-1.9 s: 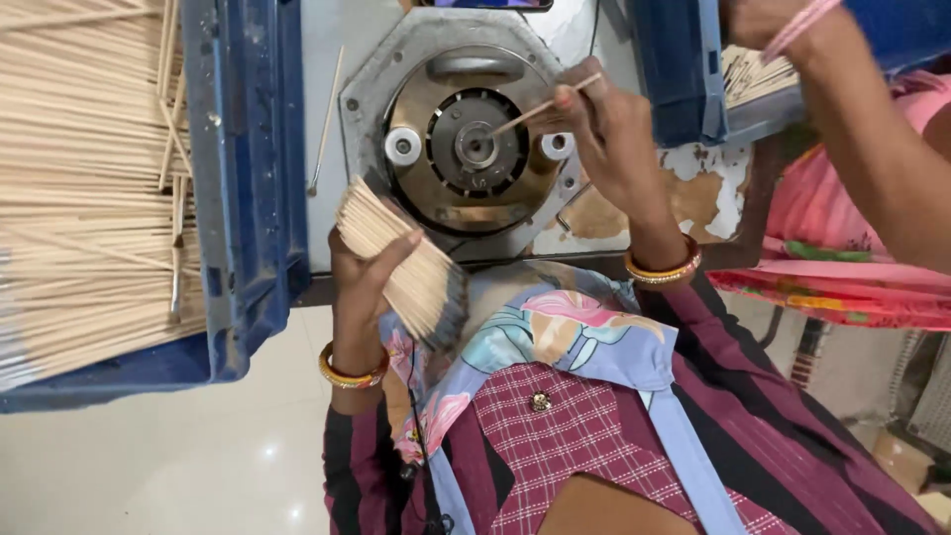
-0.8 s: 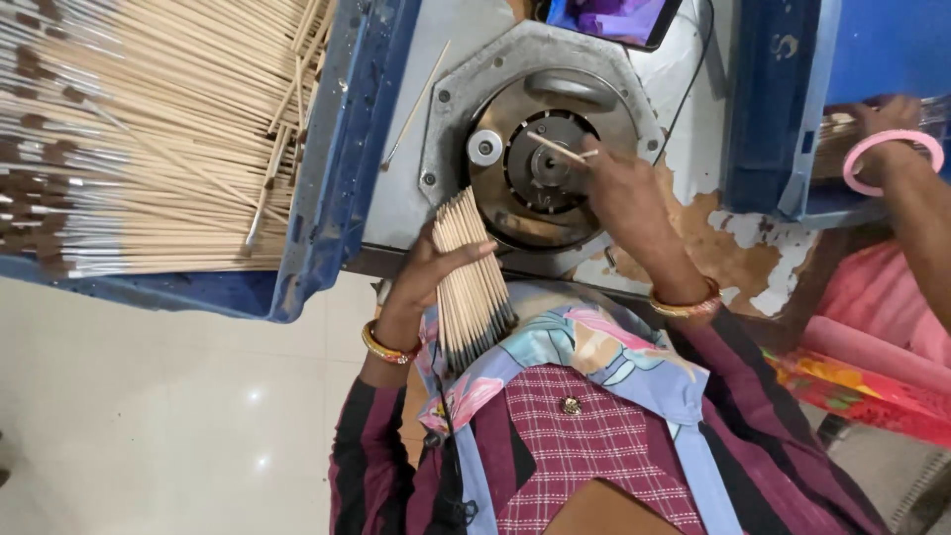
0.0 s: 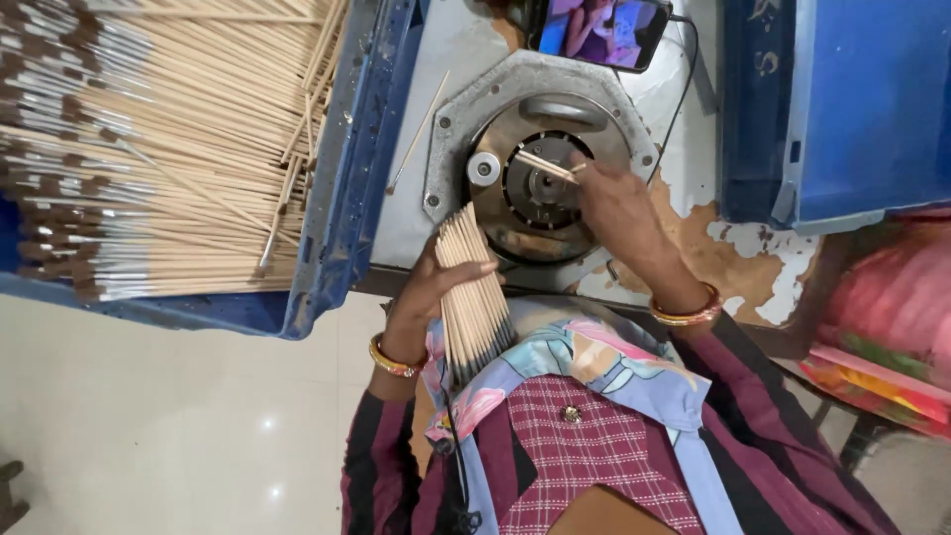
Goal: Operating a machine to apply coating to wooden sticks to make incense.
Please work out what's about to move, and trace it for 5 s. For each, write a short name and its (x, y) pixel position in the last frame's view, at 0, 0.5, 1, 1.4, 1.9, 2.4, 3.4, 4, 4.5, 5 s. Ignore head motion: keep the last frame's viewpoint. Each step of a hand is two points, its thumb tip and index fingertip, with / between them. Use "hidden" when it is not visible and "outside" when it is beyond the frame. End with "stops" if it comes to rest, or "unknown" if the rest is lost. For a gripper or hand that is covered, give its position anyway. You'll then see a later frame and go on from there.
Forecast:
large bundle of wooden brush sticks: (473, 293) (482, 282) (463, 299) (483, 277) (464, 301) (478, 282) (469, 296) (488, 281) (463, 290) (478, 285)
small bunch of wooden brush sticks: (562, 171) (516, 250) (552, 185) (535, 255) (554, 190) (573, 182) (549, 184) (560, 218) (555, 183) (513, 264)
left hand: (488, 267)/(481, 234) (513, 274)/(497, 226) (476, 274)/(461, 242) (520, 272)/(513, 234) (472, 273)/(465, 252) (500, 261)/(492, 233) (478, 271)/(470, 246) (514, 270)/(506, 245) (455, 242)/(462, 241) (511, 274)/(499, 238)
right hand: (592, 189)/(585, 169) (538, 246)/(541, 231) (572, 195)/(566, 171) (552, 267)/(540, 239) (567, 194)/(562, 175) (594, 193)/(598, 171) (571, 195)/(565, 174) (562, 245)/(565, 226) (574, 194)/(567, 170) (541, 260)/(531, 238)

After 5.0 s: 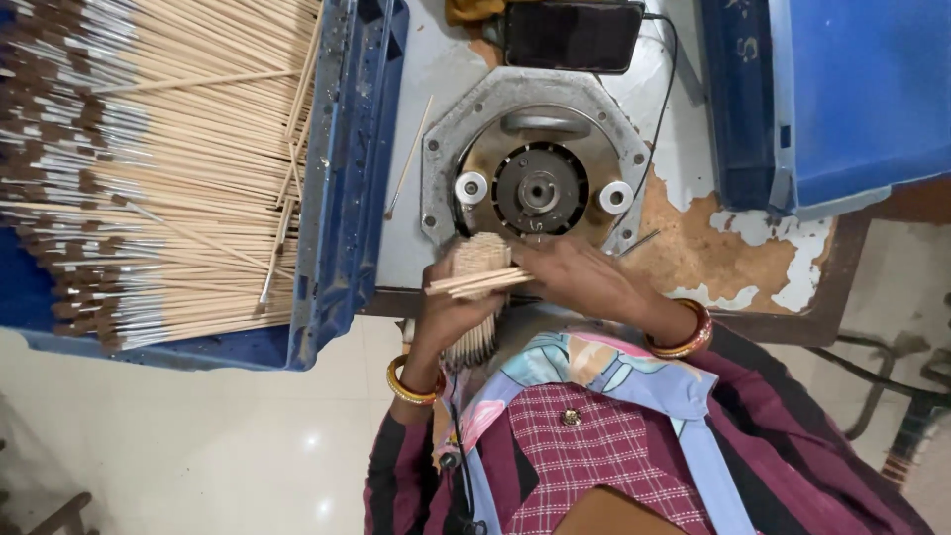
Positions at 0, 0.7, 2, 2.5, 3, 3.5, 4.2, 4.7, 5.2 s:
small bunch of wooden brush sticks: (505, 278) (544, 237) (543, 197) (521, 269) (538, 201) (564, 191) (556, 244) (550, 200) (554, 196)
left hand: (507, 286)/(491, 253) (492, 285)/(479, 263) (485, 279)/(477, 265) (505, 289)/(496, 250) (474, 285)/(465, 266) (497, 268)/(490, 256) (506, 282)/(486, 247) (493, 280)/(481, 260) (491, 270)/(487, 256)
right hand: (533, 271)/(520, 251) (543, 245)/(529, 220) (572, 197)/(558, 173) (546, 271)/(528, 246) (563, 207)/(546, 184) (581, 204)/(570, 177) (568, 254)/(557, 229) (562, 213)/(546, 174) (578, 201)/(565, 173)

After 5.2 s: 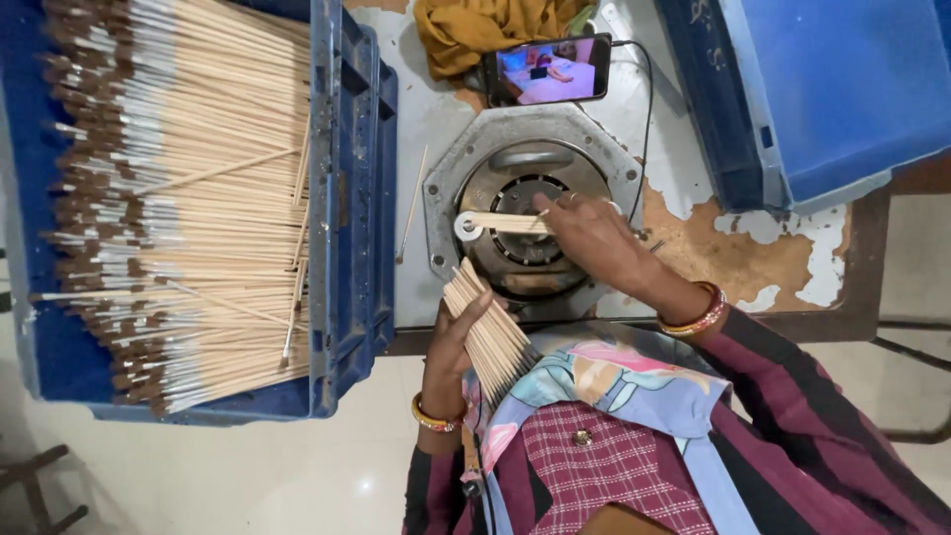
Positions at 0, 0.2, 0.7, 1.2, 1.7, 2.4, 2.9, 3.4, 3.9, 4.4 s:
small bunch of wooden brush sticks: (538, 224) (532, 230) (563, 234) (528, 253) (532, 227) (542, 227) (517, 290) (541, 224) (520, 297) (538, 228)
right hand: (562, 227)/(545, 202) (553, 232)/(535, 207) (565, 251)/(556, 233) (534, 261)/(513, 235) (555, 225)/(540, 201) (561, 230)/(544, 209) (527, 290)/(514, 264) (555, 227)/(541, 201) (538, 296)/(513, 274) (554, 225)/(539, 207)

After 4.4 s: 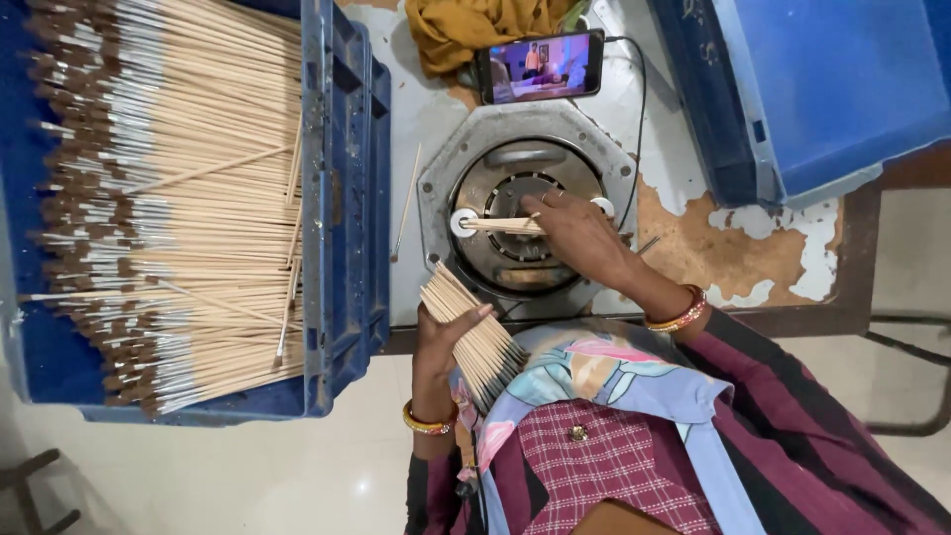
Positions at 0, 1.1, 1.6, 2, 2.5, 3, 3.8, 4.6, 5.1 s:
small bunch of wooden brush sticks: (532, 226) (508, 296) (533, 225) (525, 284) (532, 225) (547, 225) (549, 226) (552, 224) (538, 232)
left hand: (484, 307)/(472, 292) (502, 306)/(482, 272) (478, 309)/(469, 292) (507, 308)/(492, 271) (482, 313)/(469, 295) (497, 299)/(486, 284) (500, 304)/(487, 284) (495, 293)/(486, 284) (498, 308)/(482, 279)
right hand: (548, 224)/(533, 205) (521, 286)/(508, 268) (545, 227)/(530, 204) (538, 288)/(522, 270) (545, 230)/(525, 204) (557, 227)/(545, 204) (555, 232)/(541, 208) (551, 234)/(535, 210) (537, 245)/(537, 220)

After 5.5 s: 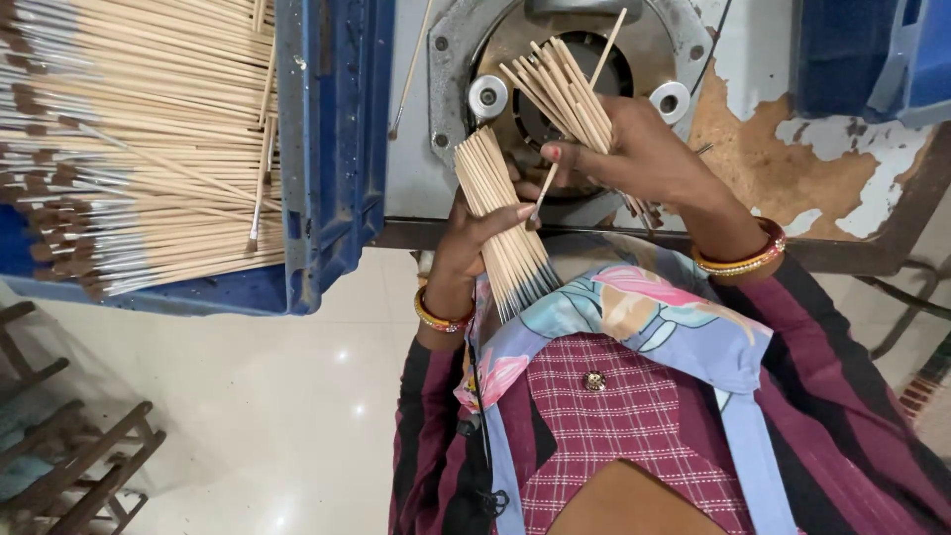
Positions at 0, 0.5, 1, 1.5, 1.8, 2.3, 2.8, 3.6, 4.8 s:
large bundle of wooden brush sticks: (504, 226) (508, 229) (509, 222) (490, 228) (511, 226) (471, 224) (477, 213) (474, 222) (479, 206)
small bunch of wooden brush sticks: (582, 125) (578, 130) (610, 113) outside outside stops
small bunch of wooden brush sticks: hidden hidden hidden hidden hidden (664, 107) (588, 55) (557, 81) (630, 101)
left hand: (523, 212)/(512, 174) (540, 219)/(519, 180) (532, 208)/(518, 177) (500, 205)/(496, 185) (543, 217)/(513, 166) (450, 178)/(454, 165) (488, 189)/(477, 171) (486, 201)/(480, 186) (501, 187)/(498, 168)
right hand: (547, 153)/(567, 149) (541, 162)/(562, 147) (589, 151)/(588, 119) outside (585, 173)/(587, 139) (671, 100)/(664, 91) (567, 86)/(559, 90) (567, 98)/(568, 87) (643, 111)/(618, 81)

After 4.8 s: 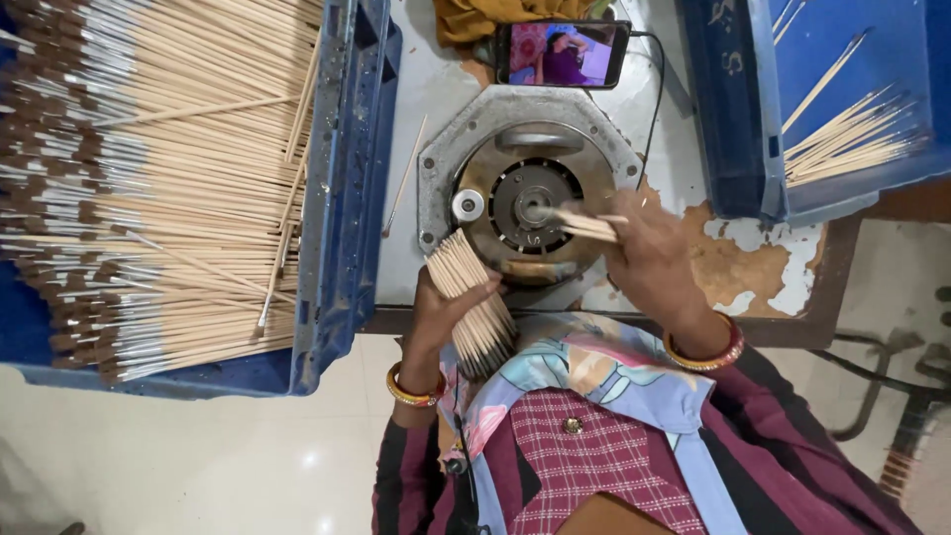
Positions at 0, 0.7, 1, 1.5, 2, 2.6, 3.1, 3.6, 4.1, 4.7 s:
large bundle of wooden brush sticks: (471, 303) (483, 312) (466, 319) (484, 312) (468, 320) (476, 316) (483, 309) (470, 323) (477, 300) (479, 315)
small bunch of wooden brush sticks: (588, 224) (528, 283) (538, 218) (518, 289) (540, 224) (546, 220) (506, 292) (542, 218) (580, 229) (506, 286)
left hand: (490, 287)/(486, 271) (517, 303)/(508, 277) (462, 287)/(459, 276) (515, 305)/(507, 277) (475, 303)/(467, 286) (467, 289)/(469, 277) (505, 308)/(501, 275) (475, 303)/(467, 284) (495, 281)/(489, 271) (503, 305)/(494, 277)
right hand: (599, 231)/(578, 211) (556, 289)/(535, 260) (560, 221)/(550, 194) (550, 292)/(540, 275) (559, 230)/(548, 210) (567, 224)/(559, 198) (541, 288)/(521, 266) (562, 220)/(549, 198) (586, 249)/(586, 214) (530, 292)/(511, 269)

